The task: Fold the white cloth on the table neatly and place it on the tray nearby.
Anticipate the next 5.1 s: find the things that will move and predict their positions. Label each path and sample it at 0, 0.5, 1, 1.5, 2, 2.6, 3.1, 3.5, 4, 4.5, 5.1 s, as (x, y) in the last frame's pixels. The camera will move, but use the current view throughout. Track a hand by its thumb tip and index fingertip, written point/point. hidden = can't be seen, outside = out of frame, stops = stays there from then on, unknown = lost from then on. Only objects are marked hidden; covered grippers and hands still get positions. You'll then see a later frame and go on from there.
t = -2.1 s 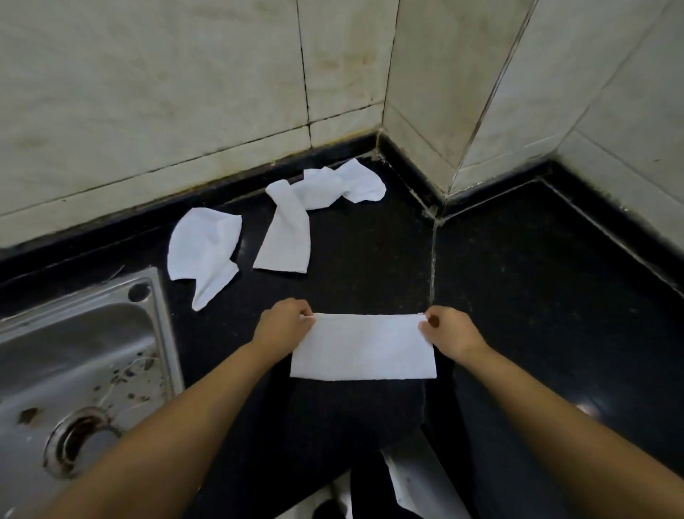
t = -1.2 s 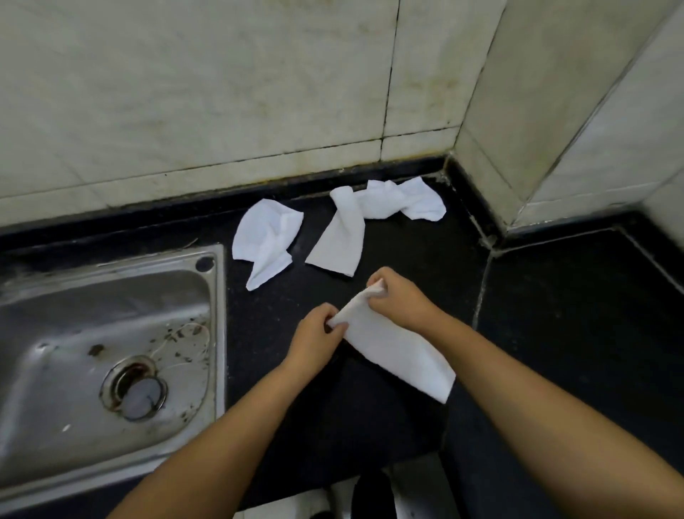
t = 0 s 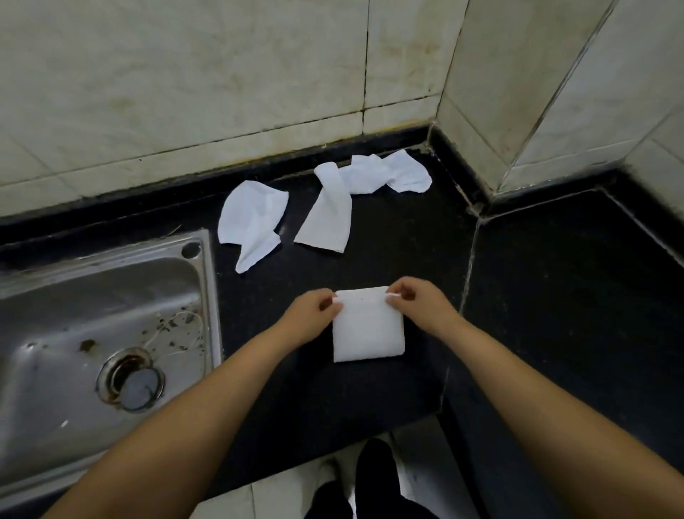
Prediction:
white cloth: (368, 324) (365, 320) (368, 319) (448, 363) outside hidden hidden hidden hidden hidden hidden
left hand: (339, 303)/(337, 313) (332, 297)/(318, 300) (342, 306)/(340, 303) (426, 334)/(435, 331) outside unknown
right hand: (387, 294)/(386, 297) (391, 287)/(398, 280) (387, 307)/(389, 305) (486, 365)/(482, 357) outside unknown

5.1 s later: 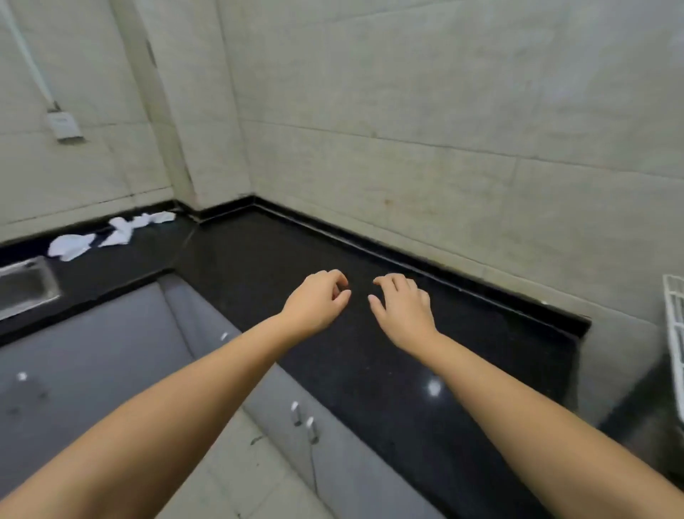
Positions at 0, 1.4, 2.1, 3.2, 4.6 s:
white cloth: (119, 232) (119, 232) (115, 231) (113, 208) (129, 260)
left hand: (348, 289)/(346, 286) (93, 250)/(95, 251) (115, 241)/(119, 241) (72, 194)/(76, 198) (97, 261)/(86, 263)
right hand: (370, 292)/(375, 277) (123, 247)/(130, 246) (122, 244)/(125, 243) (130, 183)/(130, 184) (128, 245)/(129, 242)

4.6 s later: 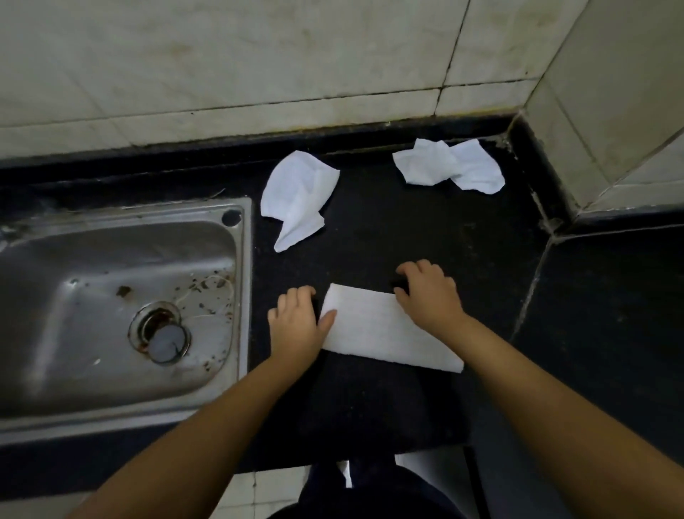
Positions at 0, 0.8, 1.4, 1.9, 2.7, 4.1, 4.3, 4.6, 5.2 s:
white cloth: (387, 327) (399, 242) (384, 340) (387, 312) (395, 301) hidden hidden hidden hidden
left hand: (332, 305)/(313, 288) (362, 201)/(366, 191) (359, 364)/(360, 366) (366, 280)/(359, 283) (371, 290)/(366, 281) unknown
right hand: (398, 282)/(401, 261) (425, 187)/(421, 183) (412, 380)/(408, 375) (413, 281)/(412, 284) (416, 298)/(417, 293) unknown

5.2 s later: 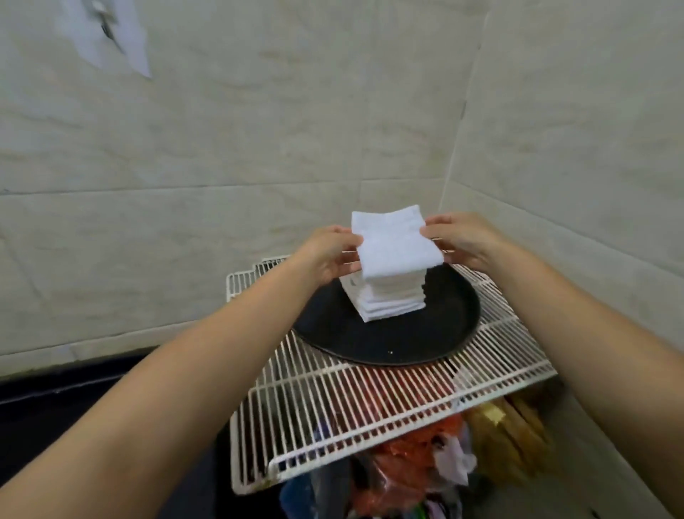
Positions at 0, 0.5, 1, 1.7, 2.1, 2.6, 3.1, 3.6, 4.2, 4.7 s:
white cloth: (394, 242) (392, 257) (388, 269) hidden hidden hidden hidden hidden hidden hidden
left hand: (362, 244)/(357, 236) (356, 260)/(351, 258) (163, 319)/(153, 334) unknown
right hand: (419, 233)/(417, 227) (401, 256)/(401, 254) (247, 269)/(246, 265) unknown

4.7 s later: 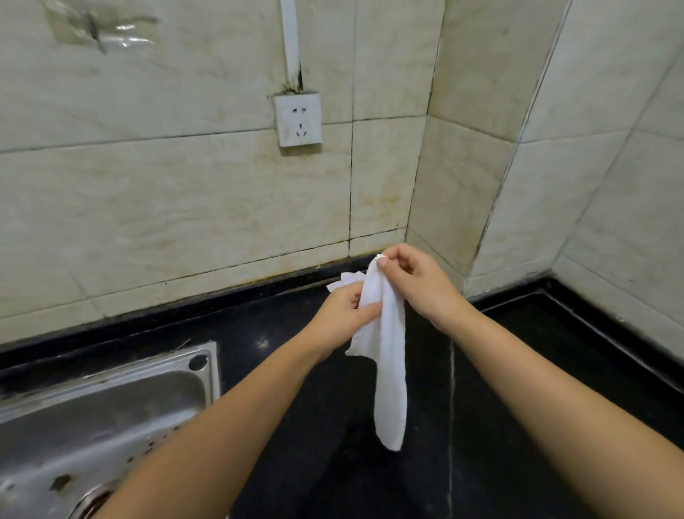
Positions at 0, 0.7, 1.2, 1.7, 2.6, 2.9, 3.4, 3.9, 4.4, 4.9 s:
white cloth: (385, 342) (365, 310) (357, 425) (355, 414) (346, 327) (352, 366) (358, 408) (356, 402) (358, 397) (455, 467)
left hand: (383, 303)/(386, 295) (303, 310)/(311, 318) (297, 437)/(301, 450) (301, 403)/(287, 398) (316, 303)/(318, 306) (332, 395)/(336, 389) (335, 398)/(335, 401) (329, 377)/(322, 378) (338, 386)/(332, 387) (422, 432)/(425, 429)
right hand: (378, 258)/(376, 270) (420, 281)/(414, 287) (413, 407)/(411, 413) (383, 372)/(383, 356) (358, 291)/(354, 291) (385, 385)/(377, 380) (379, 394)/(377, 397) (372, 375)/(378, 368) (374, 390)/(377, 387) (484, 469)/(481, 458)

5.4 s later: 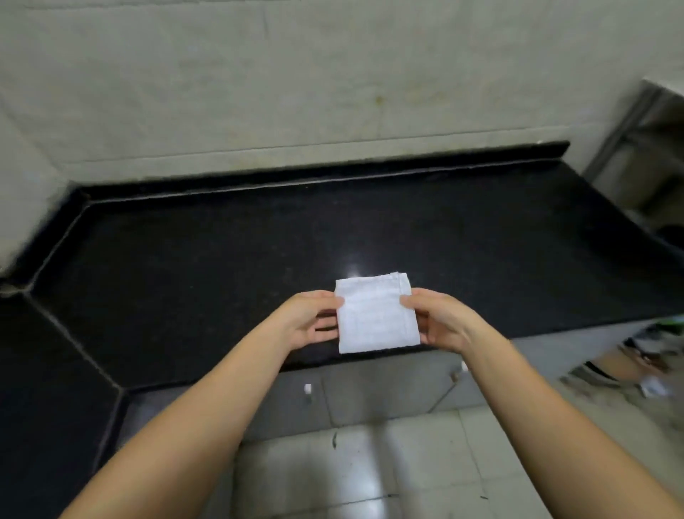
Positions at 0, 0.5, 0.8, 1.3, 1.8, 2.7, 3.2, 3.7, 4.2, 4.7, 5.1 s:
white cloth: (376, 314) outside outside outside outside outside hidden hidden hidden hidden hidden
left hand: (343, 305)/(342, 299) outside outside outside outside outside (615, 363)/(605, 370) (340, 442)/(331, 448) (51, 492)/(55, 495) outside outside
right hand: (401, 302)/(391, 296) outside outside outside outside outside (608, 298)/(572, 285) (361, 357)/(335, 349) (119, 389)/(107, 380) outside outside

